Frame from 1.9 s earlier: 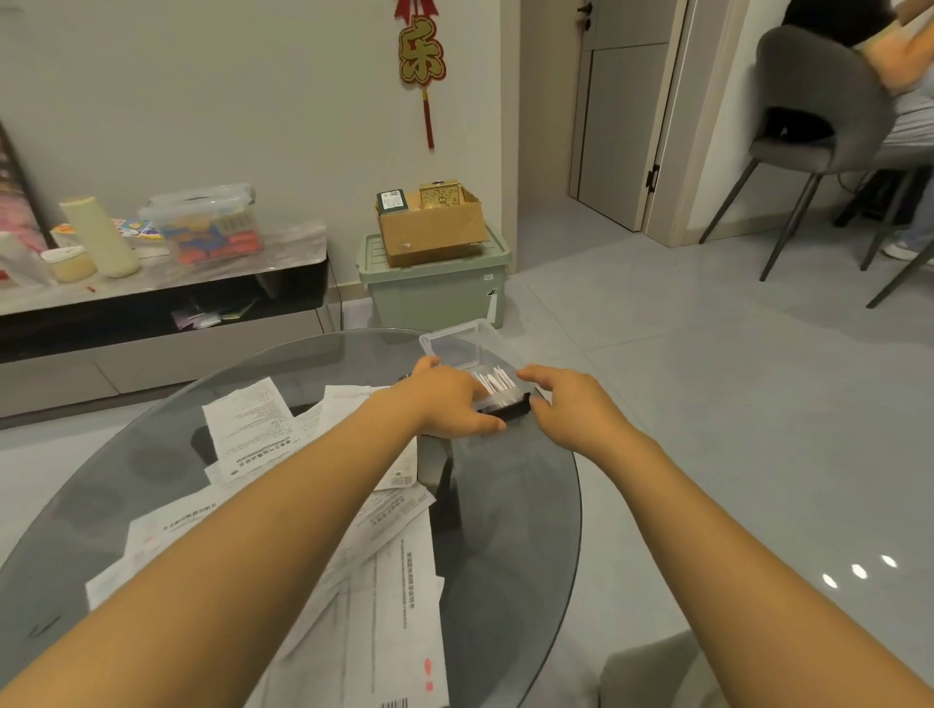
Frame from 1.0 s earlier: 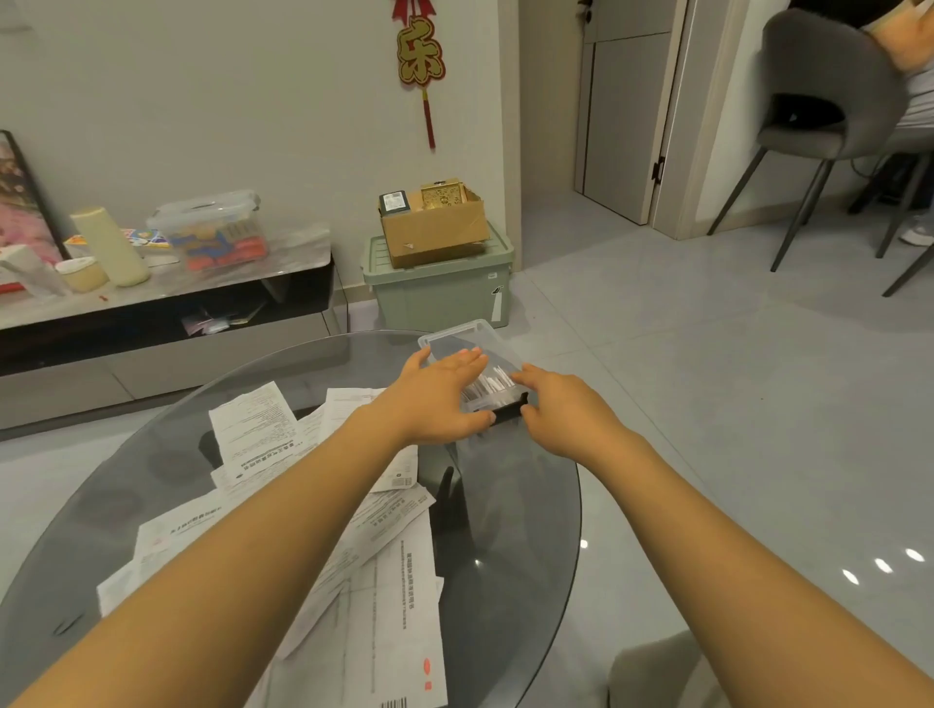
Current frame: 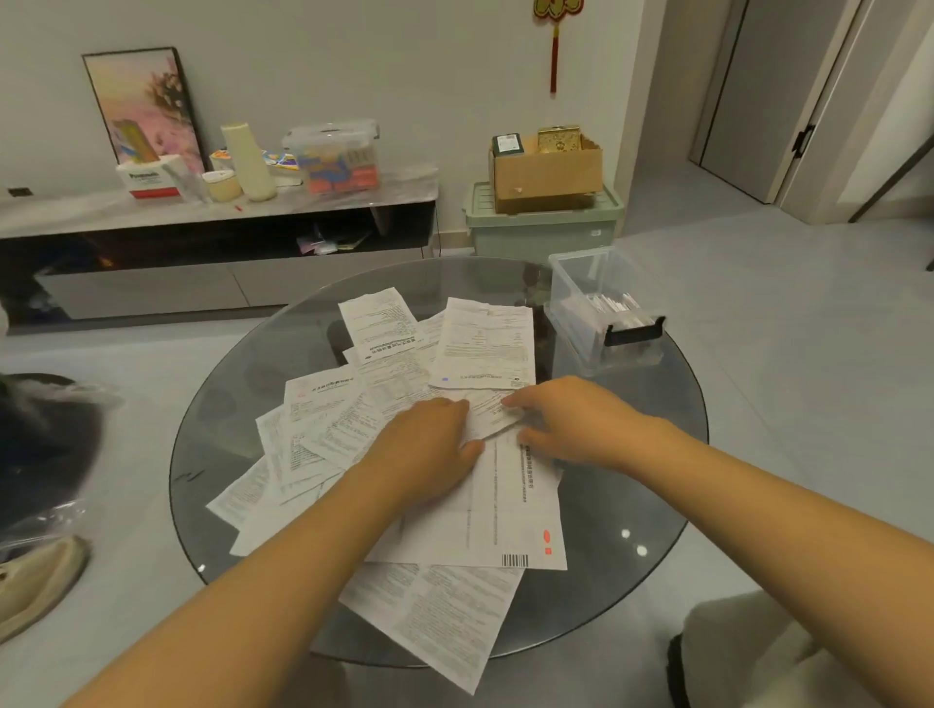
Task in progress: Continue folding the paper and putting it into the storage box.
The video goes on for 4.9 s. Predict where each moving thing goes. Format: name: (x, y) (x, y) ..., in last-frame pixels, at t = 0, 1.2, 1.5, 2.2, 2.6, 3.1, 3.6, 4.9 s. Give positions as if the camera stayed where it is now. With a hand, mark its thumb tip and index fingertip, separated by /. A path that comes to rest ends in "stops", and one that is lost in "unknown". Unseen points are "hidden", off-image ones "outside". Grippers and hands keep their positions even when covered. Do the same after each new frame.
small creased printed leaflet: (486, 415) (443, 392) (395, 379) (391, 474) (402, 473) (408, 459) (425, 471) (448, 478)
left hand: (483, 435)/(465, 436) (395, 408)/(399, 402) (338, 391)/(347, 389) (383, 518)/(356, 435) (384, 534)/(391, 463) (392, 467)/(387, 484) (399, 486)/(377, 434) (459, 505)/(456, 488)
right hand: (519, 426)/(499, 391) (494, 362)/(488, 349) (466, 381)/(461, 389) (428, 469)/(421, 405) (452, 471)/(420, 421) (438, 471)/(439, 480) (469, 468)/(499, 475) (477, 502)/(456, 480)

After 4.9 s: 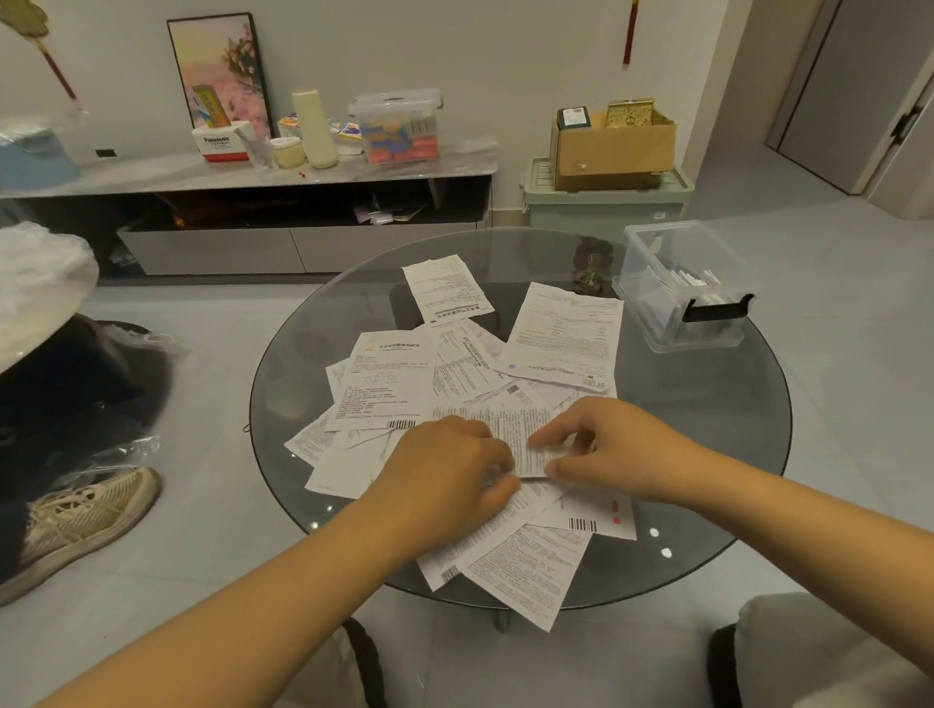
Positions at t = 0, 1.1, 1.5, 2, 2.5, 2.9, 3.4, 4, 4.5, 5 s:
small creased printed leaflet: (518, 438) (509, 443) (508, 469) (521, 448) (527, 432) (529, 445) (540, 438) (587, 353) (659, 302) (741, 235)
left hand: (529, 465)/(523, 449) (494, 464)/(500, 403) (493, 488)/(515, 447) (511, 469)/(521, 456) (527, 436)/(511, 411) (523, 442)/(527, 411) (537, 435)/(535, 425) (578, 319)/(586, 327) (639, 286)/(647, 281) (732, 279)/(725, 275)
right hand: (545, 464)/(523, 441) (524, 450)/(523, 381) (517, 468)/(510, 445) (535, 474)/(538, 474) (527, 444)/(536, 416) (532, 443)/(515, 404) (540, 444)/(525, 410) (603, 340)/(607, 362) (680, 295)/(662, 297) (767, 241)/(763, 238)

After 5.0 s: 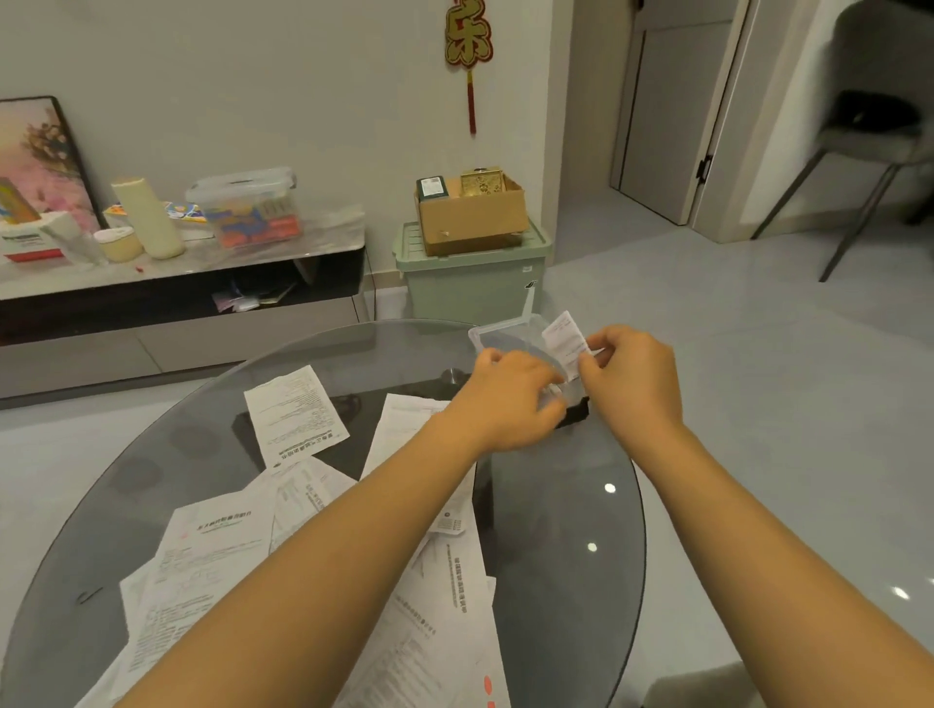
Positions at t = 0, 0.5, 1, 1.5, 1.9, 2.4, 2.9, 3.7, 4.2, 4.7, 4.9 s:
small creased printed leaflet: (566, 343) (569, 360) (571, 343) (573, 346) (574, 345) (563, 381) (566, 384) hidden hidden hidden hidden
white leaflet with small blue mark: (413, 438) (413, 438) (413, 438) (413, 438) (413, 438) (413, 438) (413, 438) (430, 457) (448, 511) (432, 547) (451, 553)
left hand: (565, 391)/(563, 377) (575, 398)/(555, 404) (574, 402)/(567, 382) (588, 409)/(566, 382) (586, 415)/(569, 384) (572, 403)/(565, 371) (566, 406)/(568, 353) (423, 529)/(413, 470) (428, 522)/(421, 526) (397, 576)/(368, 520) (418, 593)/(399, 510)
right hand: (588, 349)/(585, 343) (594, 359)/(588, 354) (595, 343)/(590, 340) (600, 347)/(593, 344) (600, 346)/(596, 343) (577, 365)/(584, 372) (585, 365)/(571, 362) (458, 533)/(447, 501) (464, 518)/(462, 519) (445, 592)/(452, 497) (471, 576)/(461, 496)

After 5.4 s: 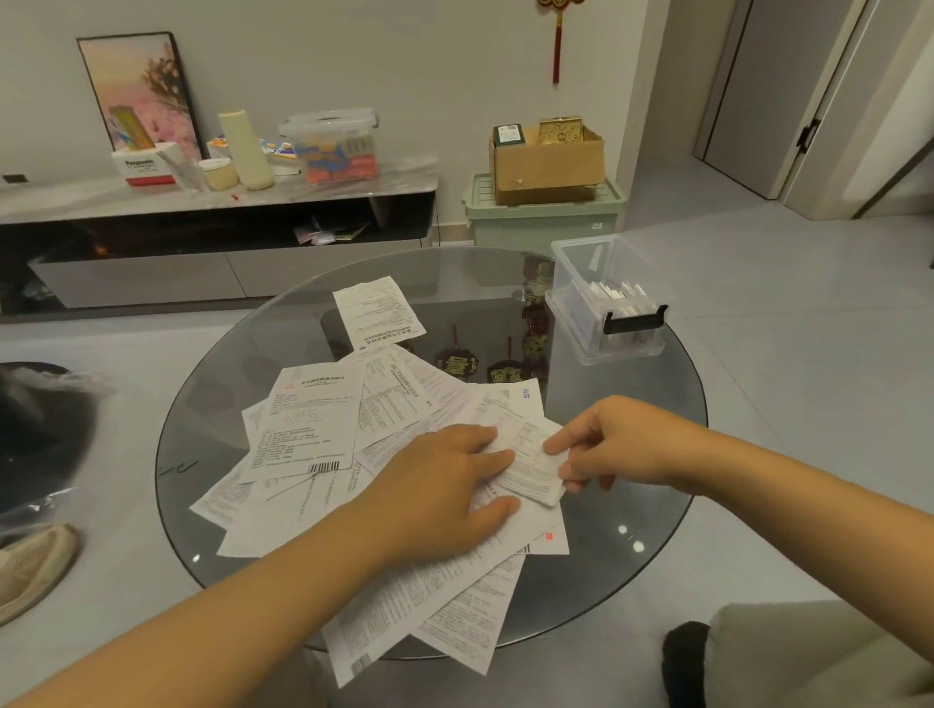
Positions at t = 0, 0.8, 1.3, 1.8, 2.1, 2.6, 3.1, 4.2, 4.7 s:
white leaflet with small blue mark: (522, 460) (508, 449) (493, 448) (494, 471) (504, 466) (511, 432) (512, 438) (593, 391) (586, 392)
left hand: (520, 495)/(520, 439) (479, 459)/(484, 460) (478, 473)/(479, 399) (483, 502)/(502, 462) (494, 476)/(502, 467) (519, 448)/(502, 420) (504, 451)/(490, 406) (523, 409)/(534, 403) (489, 413)/(501, 407)
right hand: (557, 468)/(539, 447) (525, 452)/(535, 451) (507, 451)/(513, 393) (496, 490)/(484, 442) (505, 480)/(505, 469) (506, 447)/(514, 411) (523, 443)/(513, 399) (606, 378)/(596, 357) (593, 377)/(578, 355)

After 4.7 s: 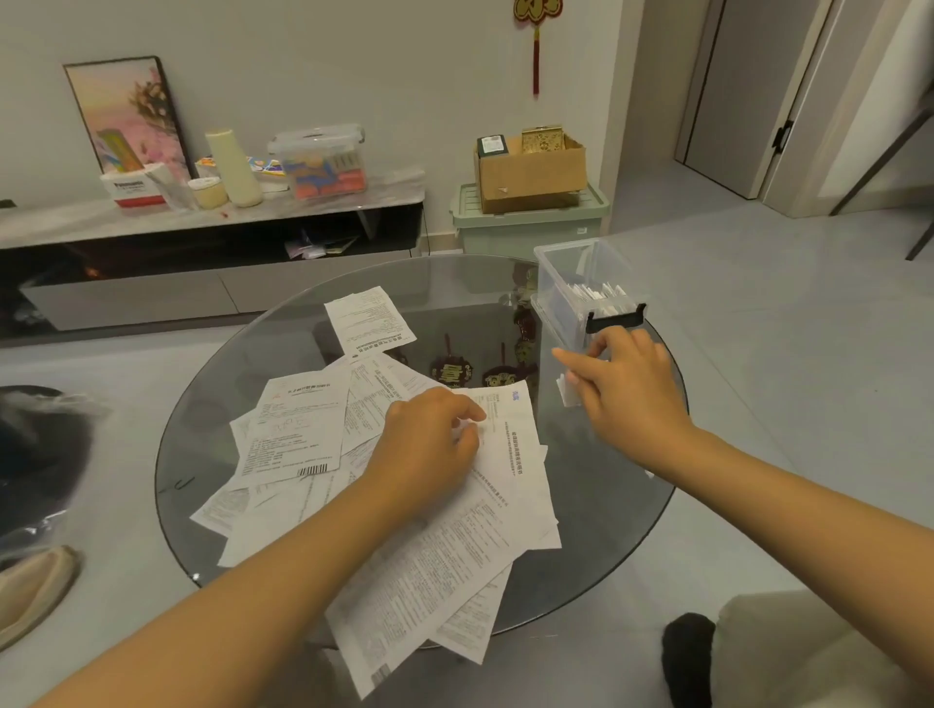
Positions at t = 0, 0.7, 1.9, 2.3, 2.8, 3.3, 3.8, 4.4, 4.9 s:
long printed leaflet with corner code: (435, 552) (425, 574) (429, 561) (418, 554) (438, 503) (462, 481) (464, 505) (465, 473) (461, 482)
left hand: (476, 414)/(488, 407) (471, 475)/(467, 414) (418, 644)/(451, 508) (410, 588)/(439, 540) (440, 495)/(412, 414) (444, 475)/(421, 400) (499, 550)/(483, 466) (449, 482)/(456, 466) (441, 501)/(453, 467)
right hand: (576, 375)/(561, 354) (470, 455)/(470, 431) (464, 657)/(424, 525) (448, 609)/(425, 543) (485, 487)/(505, 495) (513, 467)/(520, 432) (515, 502)/(493, 493) (483, 479)/(501, 471) (494, 468)/(484, 427)

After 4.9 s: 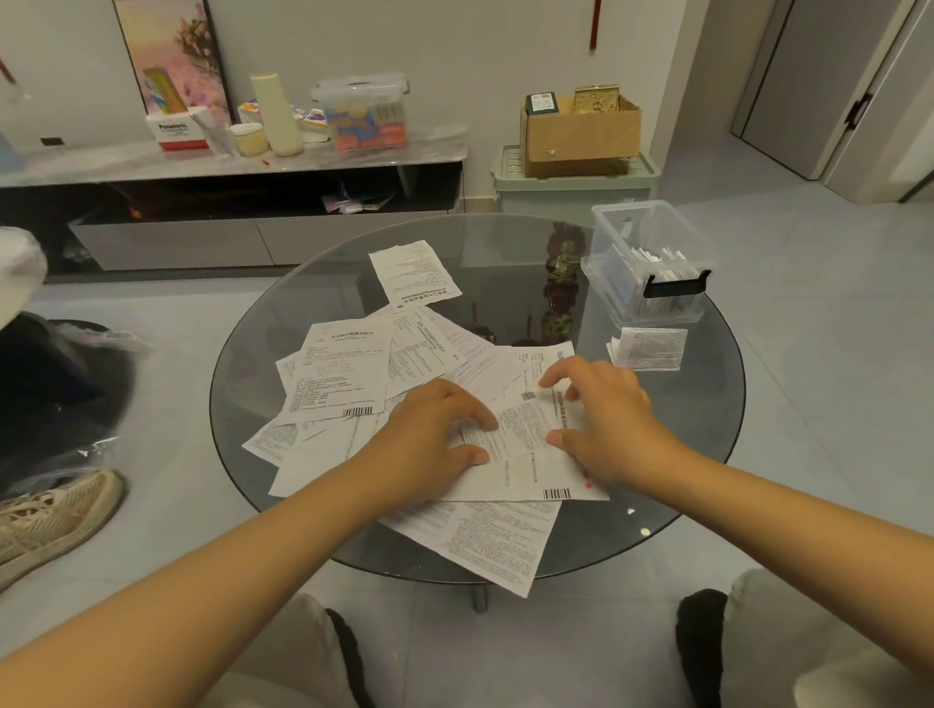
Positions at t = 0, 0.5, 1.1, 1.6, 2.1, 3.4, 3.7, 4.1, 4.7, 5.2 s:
long printed leaflet with corner code: (518, 428) (516, 445) (529, 418) (531, 424) (615, 385) (665, 342) (699, 343) stops
large leaflet with red and blue logos: (504, 474) (504, 474) (504, 474) (504, 474) (504, 474) (504, 474) (444, 447) (450, 440) (505, 410) (467, 411)
left hand: (489, 449)/(502, 418) (495, 467)/(513, 439) (524, 433)/(510, 415) (510, 435)/(505, 404) (557, 378)/(551, 371) (601, 490)/(598, 420) (603, 511)/(598, 414) (587, 472)/(591, 406) (559, 460)/(566, 406) (453, 407)/(468, 406)
right hand: (543, 423)/(535, 381) (508, 472)/(499, 432) (521, 428)/(527, 396) (537, 431)/(526, 387) (595, 380)/(597, 368) (643, 359)/(628, 335) (627, 379)/(607, 356) (594, 428)/(569, 397) (558, 388)/(562, 387) (534, 369)/(557, 291)

